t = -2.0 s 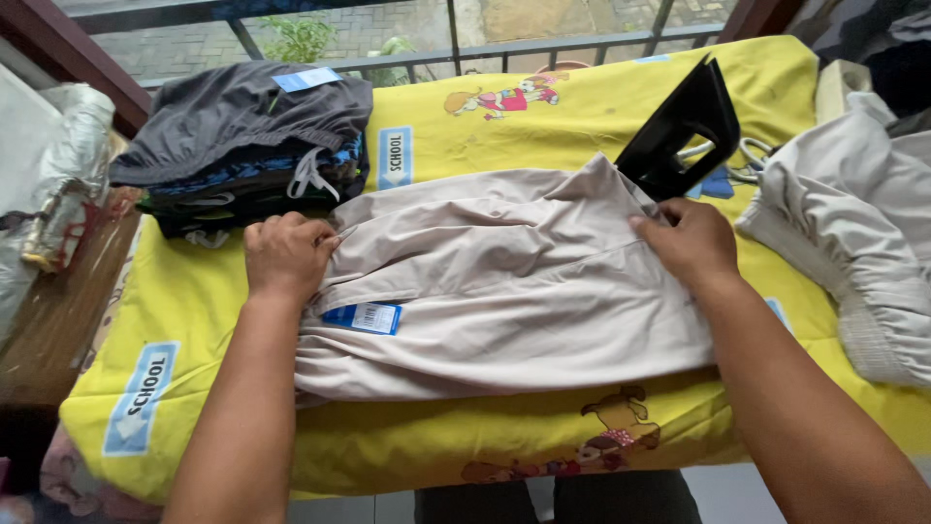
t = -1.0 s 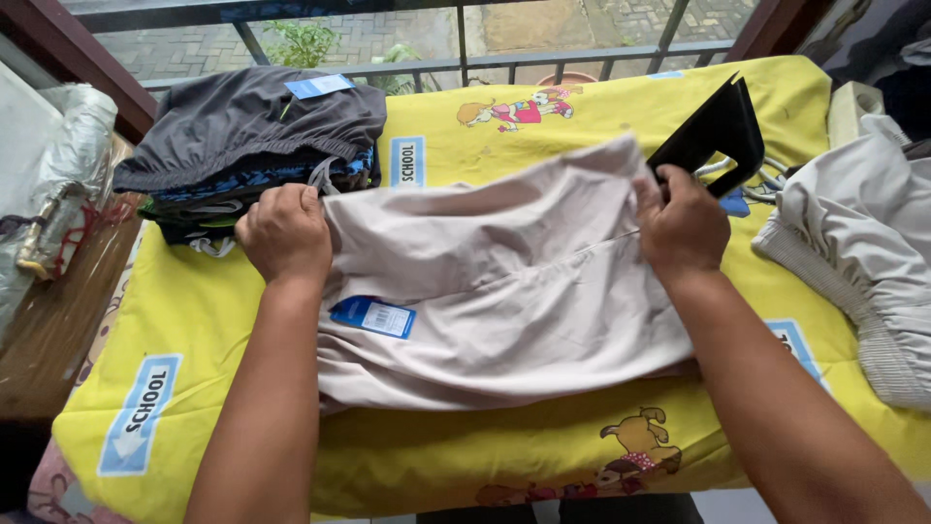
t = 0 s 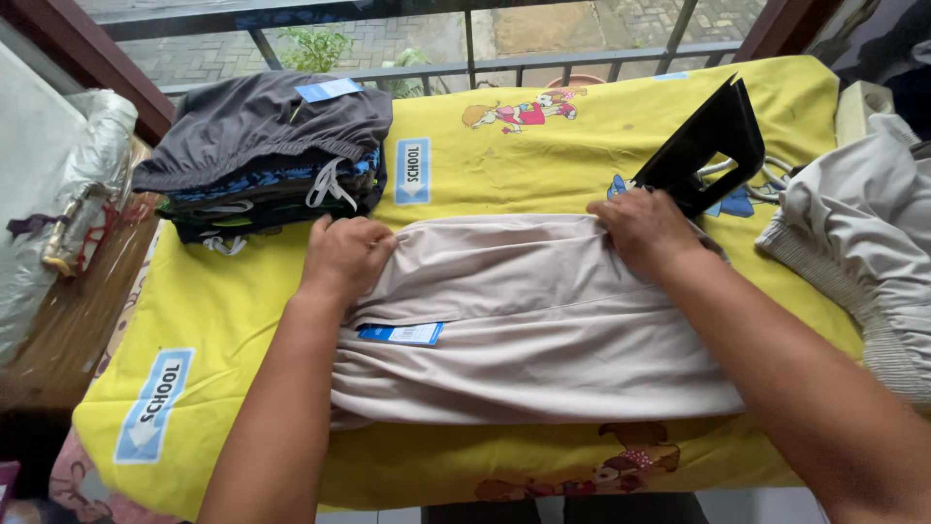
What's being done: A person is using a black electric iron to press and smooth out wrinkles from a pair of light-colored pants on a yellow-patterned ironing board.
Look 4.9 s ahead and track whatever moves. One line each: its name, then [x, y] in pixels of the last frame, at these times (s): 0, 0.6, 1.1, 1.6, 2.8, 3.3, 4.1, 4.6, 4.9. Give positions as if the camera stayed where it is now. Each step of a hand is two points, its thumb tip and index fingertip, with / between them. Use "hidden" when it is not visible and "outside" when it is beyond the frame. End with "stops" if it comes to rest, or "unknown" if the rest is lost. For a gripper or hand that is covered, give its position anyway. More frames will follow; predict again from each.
light beige shorts with blue tag: [531, 317] [510, 302] [515, 302] [527, 305] [503, 305] stops
black electric iron: [706, 150] [706, 150] [706, 150] [750, 161] [711, 288] [654, 215] [691, 312] [706, 301] [706, 301]
left hand: [396, 242]/[388, 240] [456, 245]/[449, 215] [523, 273]/[500, 233] [590, 211]/[576, 204] [666, 354]/[642, 266] [670, 369]/[624, 294] [650, 388]/[649, 380] [635, 361]/[635, 355] [636, 377]/[640, 376]
right hand: [608, 224]/[594, 211] [542, 256]/[547, 223] [727, 200]/[766, 197] [760, 137]/[793, 123] [701, 249]/[715, 217] [648, 171]/[663, 155] [690, 303]/[695, 264] [716, 393]/[721, 379] [764, 383]/[752, 378]

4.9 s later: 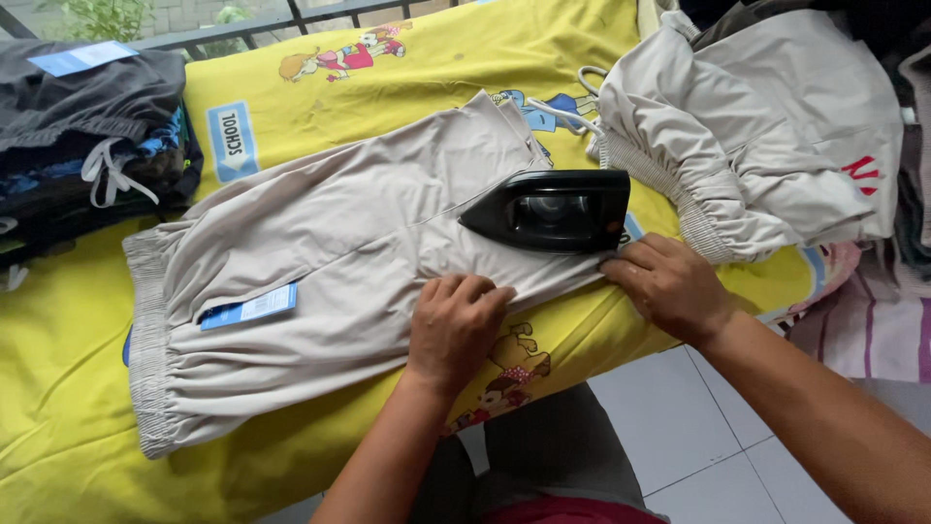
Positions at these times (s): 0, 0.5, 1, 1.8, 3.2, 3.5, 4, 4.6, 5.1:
light beige shorts with blue tag: [364, 262] [364, 267] [364, 263] [367, 254] [346, 255] [355, 260] [337, 268] [354, 260] [354, 260]
black electric iron: [553, 210] [529, 217] [537, 262] [452, 286] [384, 318] [342, 342] [273, 375] [218, 391] [344, 334]
left hand: [505, 298]/[507, 296] [513, 306]/[523, 291] [450, 299]/[447, 281] [429, 350]/[340, 279] [223, 423]/[223, 430] [214, 423]/[217, 431] [114, 467]/[112, 426] [103, 472]/outside [239, 412]/[122, 375]
right hand: [613, 273]/[604, 272] [503, 206]/[509, 153] [513, 276]/[514, 232] [425, 298]/[419, 255] [343, 333]/[341, 286] [297, 375]/[286, 326] [219, 414]/[213, 364] [162, 434]/[175, 388] [291, 354]/[305, 317]

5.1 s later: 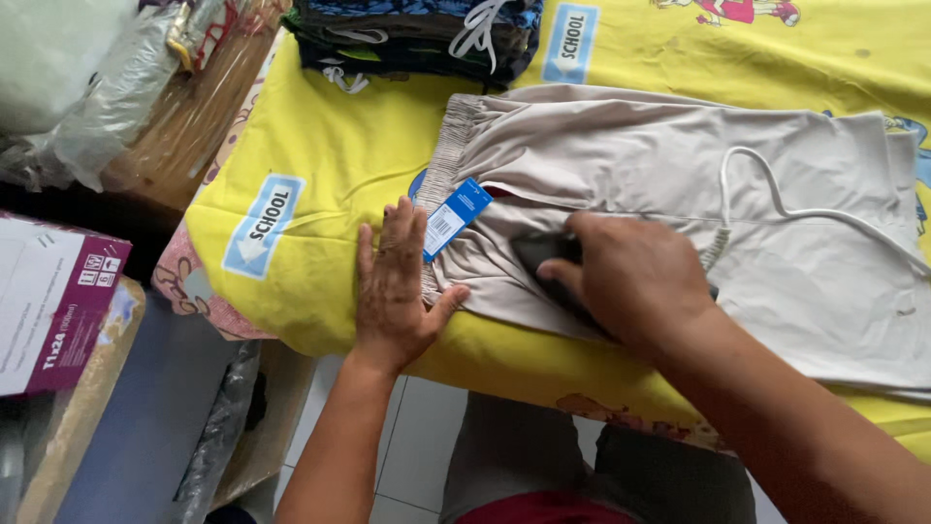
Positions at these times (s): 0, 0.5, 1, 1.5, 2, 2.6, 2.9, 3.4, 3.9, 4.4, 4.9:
light beige shorts with blue tag: [684, 211] [684, 211] [646, 230] [636, 243] [641, 234] [642, 234] [642, 234] [642, 234] [641, 248] [644, 240] [648, 254]
black electric iron: [582, 277] [715, 293] [842, 289] [870, 306] [870, 306] [824, 239] [914, 226] [704, 187] [697, 185] [747, 181] [689, 200]
left hand: [473, 290]/[422, 211] [463, 272]/[443, 217] [491, 116]/[466, 103] [485, 105]/[467, 98] [486, 89]/[455, 114] [681, 323]/[721, 235] [664, 335]/[710, 257] [678, 312]/[670, 309] [534, 132]/[536, 139] [538, 93]/[526, 115] [565, 88]/[544, 112]
right hand: [556, 271]/[578, 244] [693, 267]/[737, 252] [821, 241]/[846, 221] [897, 130]/[903, 128] [854, 131]/[886, 129] [803, 174]/[850, 160] [903, 155]/outside [674, 174]/[689, 129] [669, 170]/[673, 134] [727, 132]/[758, 116] [661, 188]/[664, 141]

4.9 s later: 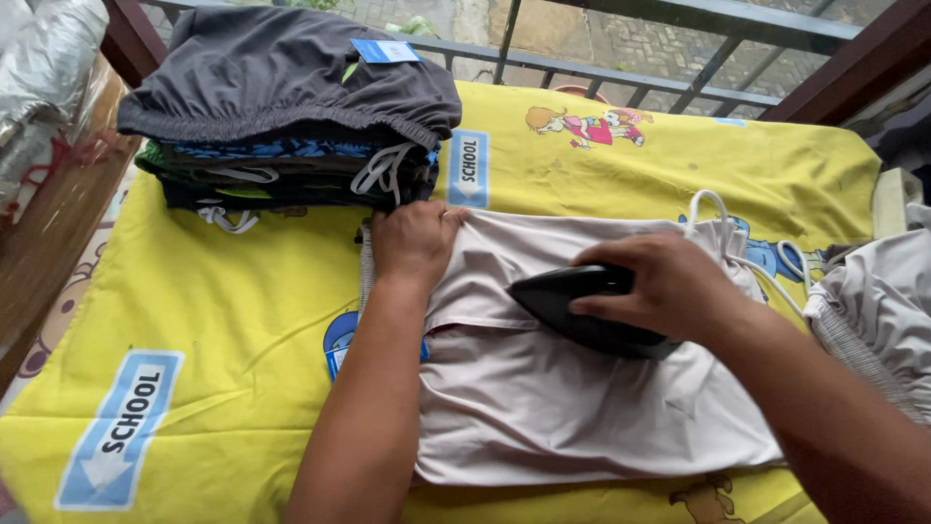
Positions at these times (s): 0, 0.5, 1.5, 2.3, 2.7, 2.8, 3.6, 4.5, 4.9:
light beige shorts with blue tag: [567, 357] [564, 354] [558, 344] [557, 337] [559, 344] stops
black electric iron: [596, 309] [564, 292] [482, 268] [447, 280] [412, 265] [408, 259] [541, 269] [733, 282] [659, 283]
left hand: [466, 209]/[448, 226] [456, 221]/[443, 208] [378, 219]/[373, 220] [378, 222]/[360, 206] [279, 159]/[281, 166] [258, 158]/[268, 166] [495, 257]/[485, 201] [518, 316]/[487, 240] [517, 315]/[487, 239]
right hand: [576, 310]/[569, 263] [545, 291]/[541, 251] [463, 262]/[466, 221] [434, 283]/[423, 244] [387, 261]/[392, 224] [378, 251]/[391, 214] [494, 243]/[510, 223] [716, 235]/[756, 236] [665, 208]/[678, 236]

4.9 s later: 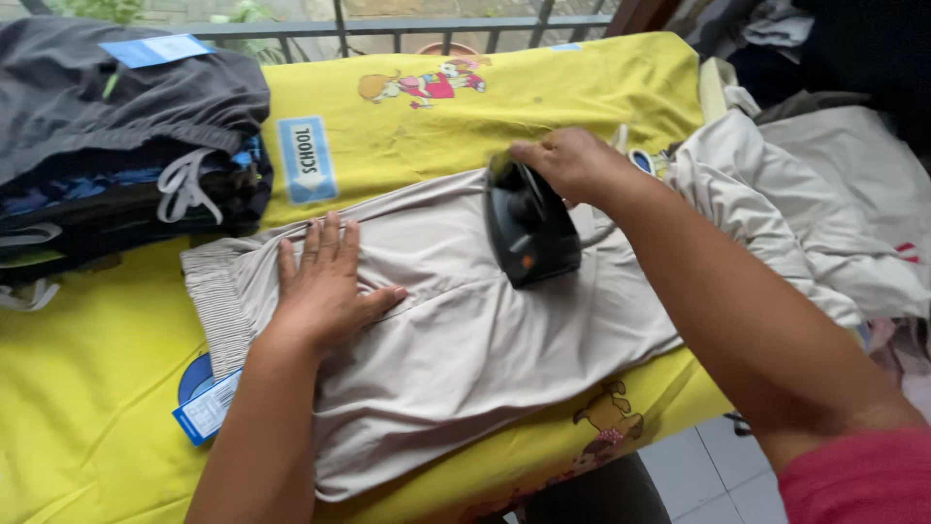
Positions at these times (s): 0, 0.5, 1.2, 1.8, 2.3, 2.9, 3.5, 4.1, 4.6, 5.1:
light beige shorts with blue tag: [444, 313] [440, 311] [437, 313] [438, 304] [438, 304] [438, 304] [438, 304] [446, 301] [460, 308] [493, 292]
black electric iron: [529, 221] [532, 213] [532, 213] [532, 213] [525, 217] [633, 297] [609, 239] [672, 286] [695, 245] [706, 252]
left hand: [401, 294]/[352, 226] [403, 295]/[351, 226] [405, 290]/[352, 224] [401, 291]/[351, 223] [421, 308]/[387, 229] [425, 315]/[389, 231] [420, 318]/[388, 227] [615, 375]/[618, 345] [609, 319]/[606, 315] [367, 251]/[324, 213]
right hand: [514, 148]/[538, 171] [613, 245]/[642, 243] [604, 272]/[616, 234] [659, 290]/[677, 238] [504, 180]/[526, 140] [623, 270]/[626, 231] [593, 200]/[602, 177] [660, 254]/[665, 225] [692, 207]/[704, 189] [708, 204]/[709, 193]

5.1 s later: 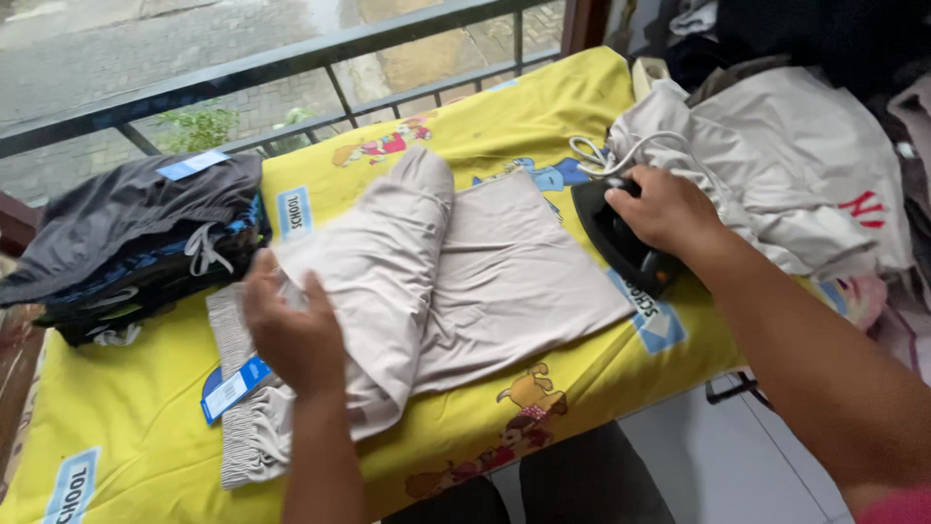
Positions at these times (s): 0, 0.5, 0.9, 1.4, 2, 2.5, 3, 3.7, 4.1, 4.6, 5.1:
light beige shorts with blue tag: [429, 298] [398, 308] [398, 308] [398, 308] [387, 309] [377, 309] [390, 291] [385, 293] [384, 294] [362, 315] [389, 301]
black electric iron: [626, 236] [526, 263] [535, 229] [542, 252] [507, 322] [454, 336] [416, 362] [392, 378] [388, 383] [316, 437] [463, 352]
left hand: [309, 276]/[267, 252] [523, 349]/[489, 301] [522, 350]/[487, 300] [522, 355]/[489, 306] [359, 404]/[369, 391] [348, 429]/[356, 422] [245, 462]/[246, 456] [306, 453]/[298, 441] [284, 457]/[278, 462] [223, 491]/[235, 464] [442, 377]/[418, 322]
right hand: [610, 193]/[624, 182] [503, 223]/[525, 217] [508, 188]/[528, 183] [517, 219]/[538, 204] [493, 323]/[484, 293] [435, 340]/[432, 314] [405, 365]/[394, 339] [380, 382]/[366, 356] [384, 385]/[368, 361] [308, 452]/[304, 422] [440, 351]/[438, 325]

